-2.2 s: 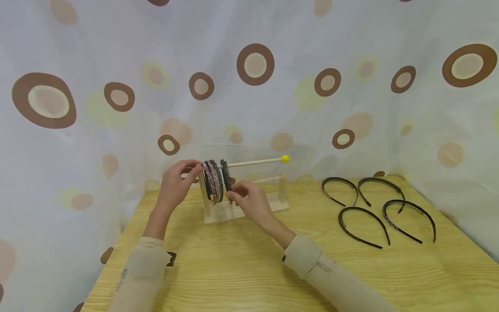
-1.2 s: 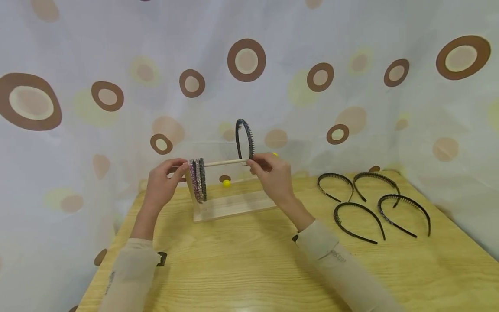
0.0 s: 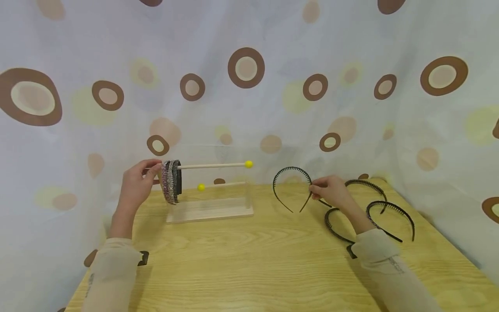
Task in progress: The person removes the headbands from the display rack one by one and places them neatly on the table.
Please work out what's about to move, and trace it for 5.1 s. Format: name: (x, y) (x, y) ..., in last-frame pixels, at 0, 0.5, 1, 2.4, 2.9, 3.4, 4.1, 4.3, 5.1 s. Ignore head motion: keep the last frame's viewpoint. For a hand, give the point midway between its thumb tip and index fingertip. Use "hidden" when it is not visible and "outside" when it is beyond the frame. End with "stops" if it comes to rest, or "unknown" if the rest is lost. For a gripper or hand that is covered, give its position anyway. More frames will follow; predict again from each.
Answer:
black toothed headband: (292, 187) (298, 195) (294, 195) (298, 197) stops
dark rhinestone toothed headband: (177, 179) (177, 179) (177, 179) (177, 179) (177, 179) (177, 179) (176, 179) (176, 179) (188, 169)
right hand: (314, 184) (317, 191) (314, 191) (296, 178) (246, 175) (190, 178) (180, 187) (182, 185) (196, 177)

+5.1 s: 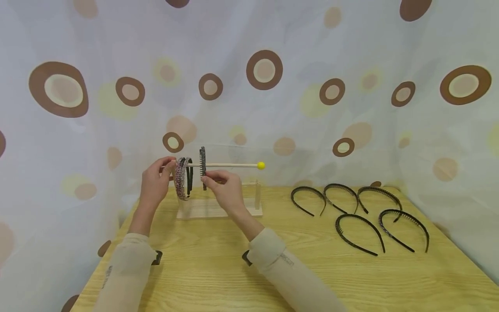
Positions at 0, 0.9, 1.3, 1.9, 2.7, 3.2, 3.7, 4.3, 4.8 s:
dark rhinestone toothed headband: (203, 167) (234, 143) (260, 155) (301, 207) (314, 230) (315, 232) (310, 234) stops
right hand: (210, 175) (253, 154) (280, 162) (324, 195) (332, 217) (331, 217) (327, 217) (283, 216) (231, 208)

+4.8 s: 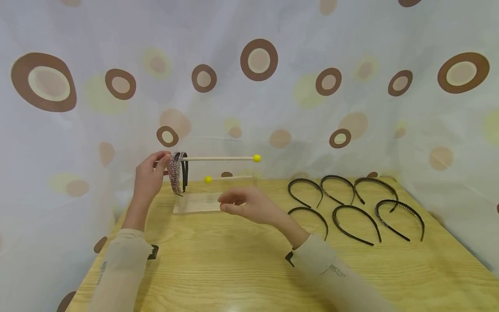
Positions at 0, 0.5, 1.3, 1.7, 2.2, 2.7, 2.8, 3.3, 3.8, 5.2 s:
silver rhinestone toothed headband: (179, 172) (179, 172) (180, 171) (182, 170) (186, 169) (193, 153) (195, 148) (209, 135) (244, 134) (271, 182)
left hand: (179, 154) (178, 154) (178, 154) (178, 154) (178, 154) (178, 154) (178, 154) (178, 155) (173, 155) (156, 154)
right hand: (228, 203) (199, 183) (186, 180) (188, 178) (192, 173) (202, 161) (205, 157) (222, 146) (265, 141) (290, 167)

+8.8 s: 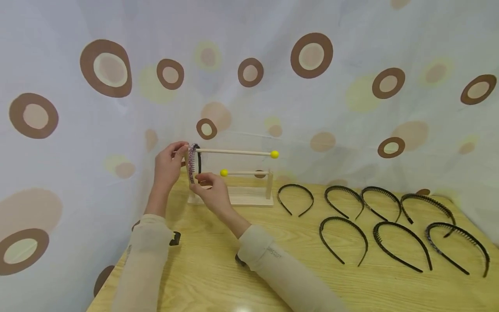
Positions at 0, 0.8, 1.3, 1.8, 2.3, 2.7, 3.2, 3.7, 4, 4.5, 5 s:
pink rhinestone toothed headband: (194, 165) (198, 167) (208, 162) (207, 150) (218, 129) (233, 136) (265, 169) (296, 212) (301, 223) (302, 232) (299, 235)
right hand: (201, 180) (204, 176) (214, 174) (225, 164) (236, 153) (256, 157) (294, 179) (324, 209) (330, 219) (328, 227) (325, 233)

